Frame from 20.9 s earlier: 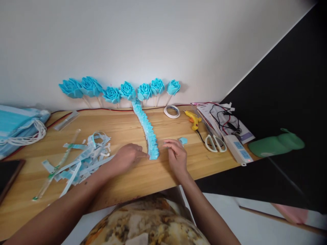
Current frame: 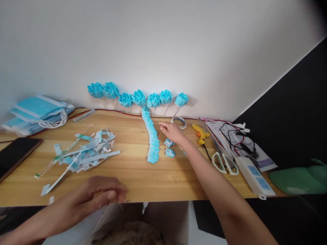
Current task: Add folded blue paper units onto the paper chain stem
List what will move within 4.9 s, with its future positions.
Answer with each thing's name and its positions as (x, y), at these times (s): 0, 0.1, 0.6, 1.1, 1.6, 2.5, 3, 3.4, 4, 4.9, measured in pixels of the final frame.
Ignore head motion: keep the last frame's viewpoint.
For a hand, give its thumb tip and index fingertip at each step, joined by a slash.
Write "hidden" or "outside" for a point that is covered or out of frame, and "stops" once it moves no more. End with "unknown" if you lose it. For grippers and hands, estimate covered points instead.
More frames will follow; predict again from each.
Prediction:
long blue folded paper chain: (152, 134) (152, 134) (153, 135) (151, 137) (151, 137) (148, 147) (151, 145) (153, 146) stops
right hand: (162, 127)/(158, 124) (162, 125)/(158, 122) (156, 121)/(154, 123) (154, 123)/(153, 125) (152, 123)/(151, 125) (148, 132)/(148, 134) (163, 114)/(157, 115) (161, 116)/(161, 121) (162, 116)/(161, 121) (158, 118)/(157, 123)

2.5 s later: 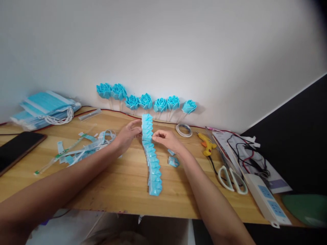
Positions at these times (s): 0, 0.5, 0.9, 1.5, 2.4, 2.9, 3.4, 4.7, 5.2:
long blue folded paper chain: (151, 154) (154, 152) (157, 154) (156, 156) (156, 156) (156, 156) (157, 153) (159, 152) (157, 149)
left hand: (144, 128)/(143, 121) (155, 127)/(151, 116) (160, 120)/(159, 120) (163, 123)/(159, 130) (161, 123)/(157, 126) (162, 126)/(158, 128) (159, 120)/(157, 126) (162, 127)/(159, 130) (159, 122)/(156, 126)
right hand: (152, 138)/(152, 140) (170, 121)/(163, 121) (168, 123)/(167, 127) (168, 123)/(166, 128) (164, 125)/(162, 130) (165, 124)/(164, 129) (165, 125)/(165, 131) (166, 124)/(168, 132) (166, 124)/(162, 124)

